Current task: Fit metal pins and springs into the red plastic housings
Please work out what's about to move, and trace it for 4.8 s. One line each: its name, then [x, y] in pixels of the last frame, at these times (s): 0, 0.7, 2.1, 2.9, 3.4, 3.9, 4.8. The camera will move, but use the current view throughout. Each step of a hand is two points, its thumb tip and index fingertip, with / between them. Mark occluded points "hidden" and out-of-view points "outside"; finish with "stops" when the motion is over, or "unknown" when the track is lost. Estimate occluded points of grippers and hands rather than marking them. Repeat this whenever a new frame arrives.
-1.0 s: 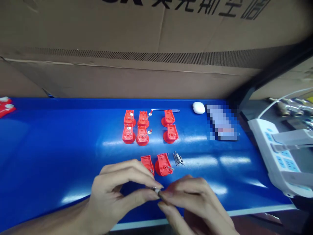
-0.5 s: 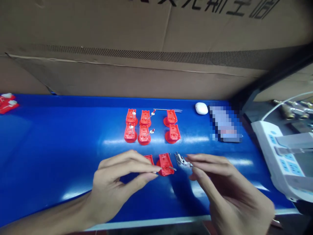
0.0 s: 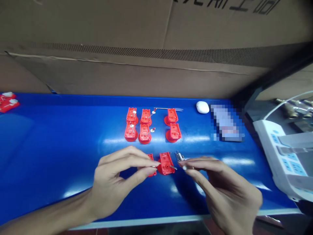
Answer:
metal pin with white head: [184, 168] [178, 168] stops
metal pin with white head: [155, 167] [154, 167] [153, 162] [160, 193] hidden hidden [158, 174]
left hand: [150, 170]/[157, 168] [151, 169]/[158, 167] [149, 166]/[156, 164] [160, 196]/[169, 189] [168, 206]/[177, 201] [163, 198]/[175, 182] [154, 171]/[160, 171]
right hand: [187, 170]/[188, 166] [183, 174]/[181, 170] [181, 177]/[178, 168] unknown

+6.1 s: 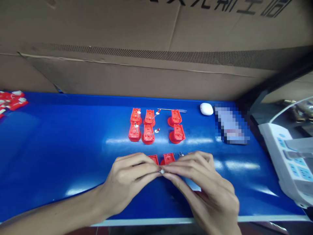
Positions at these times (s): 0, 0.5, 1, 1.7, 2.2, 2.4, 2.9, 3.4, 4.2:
small metal spring: hidden hidden hidden hidden hidden hidden [191, 158] [184, 180] [171, 188]
left hand: [158, 172]/[162, 175] [158, 171]/[162, 175] [158, 178]/[163, 157] [157, 173]/[160, 154] [157, 172]/[161, 154] [157, 172]/[160, 153] [157, 172]/[160, 154] [159, 174]/[161, 151] [148, 187]/[183, 195]
right hand: [169, 174]/[164, 172] [173, 179]/[160, 175] [173, 181]/[172, 162] [174, 173]/[173, 150] [186, 158]/[179, 154] [180, 155]/[175, 156] [198, 163]/[195, 160] [192, 185]/[187, 184] [179, 194]/[175, 193]

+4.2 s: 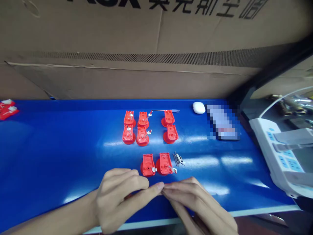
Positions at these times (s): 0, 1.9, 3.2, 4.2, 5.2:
small metal spring: [162, 189] [167, 167] stops
left hand: [140, 190]/[173, 196] [154, 179]/[152, 151] [150, 173]/[153, 150] [151, 175]/[152, 148] [152, 176]/[153, 149]
right hand: [172, 195]/[166, 194] [173, 181]/[168, 169] [169, 184]/[165, 173] [189, 161]/[188, 156] [188, 163]/[185, 158]

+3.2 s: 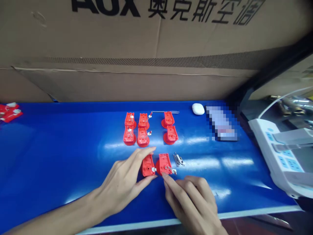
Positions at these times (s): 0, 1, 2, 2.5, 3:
right hand: [170, 185]/[165, 174] [189, 162]/[188, 157] [188, 163]/[185, 158] [184, 167]/[180, 160] [183, 163]/[178, 158]

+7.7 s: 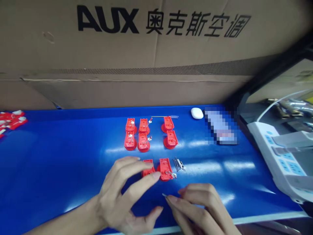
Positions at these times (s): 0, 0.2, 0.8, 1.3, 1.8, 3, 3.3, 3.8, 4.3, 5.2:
red plastic housing: [165, 169] [165, 169] [165, 169] [165, 169] [165, 169] [165, 169] [161, 155] [157, 135] [156, 127] [156, 125]
red plastic housing: [148, 169] [148, 169] [148, 172] [146, 174] [147, 177] [149, 171] [149, 170] [151, 169] stops
metal pin with white head: [174, 176] [174, 176] [174, 176] [174, 176] hidden [177, 174] [166, 157] [162, 131] [161, 123] [161, 122]
small metal spring: [168, 173] [168, 173] [168, 173] [168, 173] hidden [168, 172] [162, 157] hidden hidden hidden
small metal spring: [165, 195] [171, 190] [158, 182] [149, 176] [149, 176] [151, 173] [150, 172] [152, 171] stops
left hand: [152, 198]/[156, 178] [153, 188]/[156, 159] [152, 179]/[158, 164] [148, 179]/[156, 165] [149, 180]/[157, 168] [153, 177]/[157, 158] [151, 176]/[153, 157] [152, 175]/[152, 159] [150, 175]/[154, 158] [151, 175]/[152, 156]
right hand: [178, 197]/[171, 199] [184, 193]/[178, 194] unknown

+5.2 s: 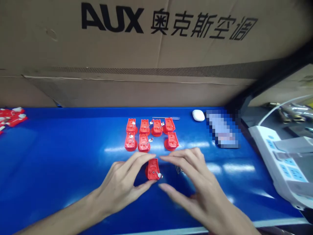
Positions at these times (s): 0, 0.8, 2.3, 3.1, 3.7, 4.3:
red plastic housing: [153, 170] [159, 147] [159, 142] stops
red plastic housing: [172, 142] [172, 142] [172, 142] [172, 141] [175, 144] [161, 187]
metal pin with white head: [160, 175] [165, 146] [165, 140] stops
small metal spring: [154, 172] [160, 150] hidden hidden hidden hidden
left hand: [151, 177]/[153, 157] [151, 176]/[152, 157] [149, 175]/[152, 156] [149, 176]/[155, 157] [150, 177]/[156, 159] [160, 199]/[163, 166]
right hand: [166, 180]/[162, 158] [161, 152]/[159, 139] [162, 147]/[160, 134] [175, 147]/[173, 133] [177, 150]/[175, 138] [165, 197]/[163, 177]

